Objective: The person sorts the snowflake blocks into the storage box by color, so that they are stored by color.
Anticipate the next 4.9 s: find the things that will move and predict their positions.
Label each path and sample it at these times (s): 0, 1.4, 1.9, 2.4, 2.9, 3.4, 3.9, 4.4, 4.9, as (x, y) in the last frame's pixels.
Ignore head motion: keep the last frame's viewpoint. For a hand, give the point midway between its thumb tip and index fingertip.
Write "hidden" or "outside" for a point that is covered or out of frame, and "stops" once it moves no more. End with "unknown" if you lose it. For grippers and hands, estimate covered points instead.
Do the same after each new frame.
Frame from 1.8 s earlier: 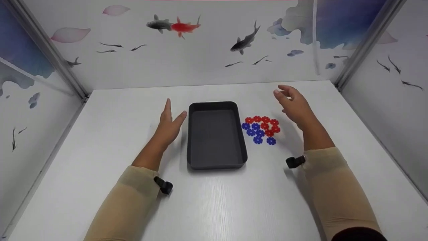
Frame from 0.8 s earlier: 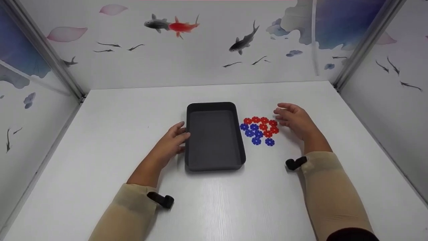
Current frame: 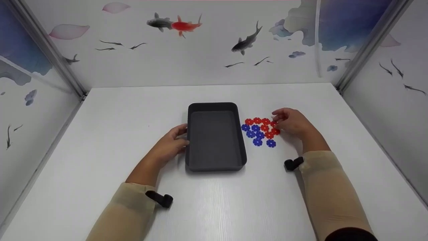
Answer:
red snowflake block: (274, 124) (233, 109) (207, 105) (197, 108) (197, 114) stops
right hand: (276, 121) (238, 104) (210, 100) (202, 104) (204, 112) (204, 111) (202, 106) (216, 96) (257, 101)

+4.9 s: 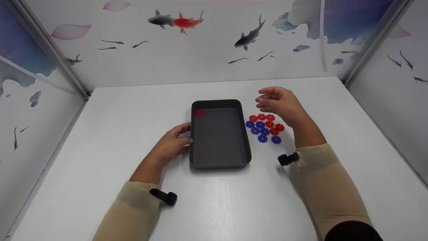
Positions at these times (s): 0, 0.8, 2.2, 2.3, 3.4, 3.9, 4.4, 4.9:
red snowflake block: (280, 127) (280, 127) (271, 113) (265, 112) (213, 96) (209, 103) (209, 111) (208, 111)
right hand: (261, 97) (281, 120) (275, 107) (269, 107) (219, 92) (216, 98) (216, 106) (217, 105)

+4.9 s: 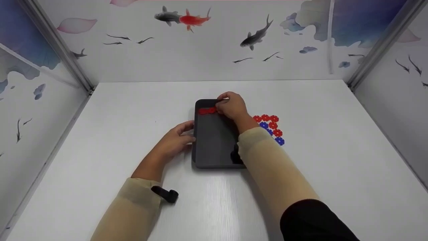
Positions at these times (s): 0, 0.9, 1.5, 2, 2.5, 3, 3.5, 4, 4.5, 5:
red snowflake block: (274, 118) (274, 118) (274, 118) (274, 118) (274, 118) (275, 118) (279, 115) (273, 102) (244, 101) (220, 95)
right hand: (221, 105) (223, 89) (266, 93) (278, 109) (279, 116) (278, 117) (282, 112) (277, 97) (249, 96) (225, 91)

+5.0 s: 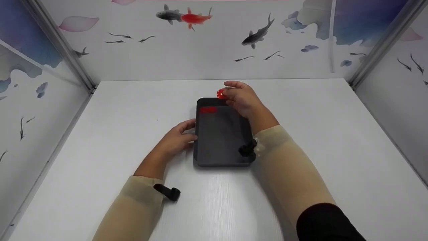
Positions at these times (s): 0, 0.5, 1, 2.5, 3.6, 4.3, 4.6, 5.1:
red snowflake block: (221, 94) (220, 103) (220, 107) stops
right hand: (227, 89) (225, 98) (226, 102) (225, 90) (275, 106) (282, 125) (281, 128) (282, 129)

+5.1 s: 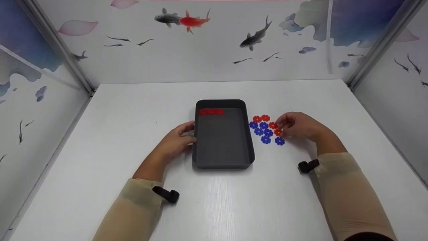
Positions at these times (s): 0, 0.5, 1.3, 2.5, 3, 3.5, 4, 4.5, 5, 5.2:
red snowflake block: (278, 133) (281, 132) (282, 131) (229, 101) (228, 106) (230, 108) (228, 110) stops
right hand: (281, 131) (282, 131) (284, 131) (234, 97) (234, 102) (236, 102) (235, 101) (236, 94) (256, 96) (263, 99)

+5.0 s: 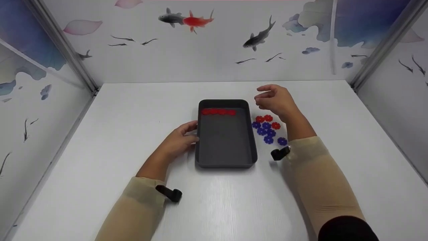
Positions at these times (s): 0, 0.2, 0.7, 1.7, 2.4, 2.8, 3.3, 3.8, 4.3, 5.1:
red snowflake block: (276, 126) (276, 126) (276, 126) (276, 126) (277, 126) (277, 125) (278, 125) (275, 119) (249, 112) (207, 104)
right hand: (259, 96) (266, 99) (279, 108) (277, 124) (278, 125) (278, 124) (278, 124) (276, 115) (252, 106) (210, 99)

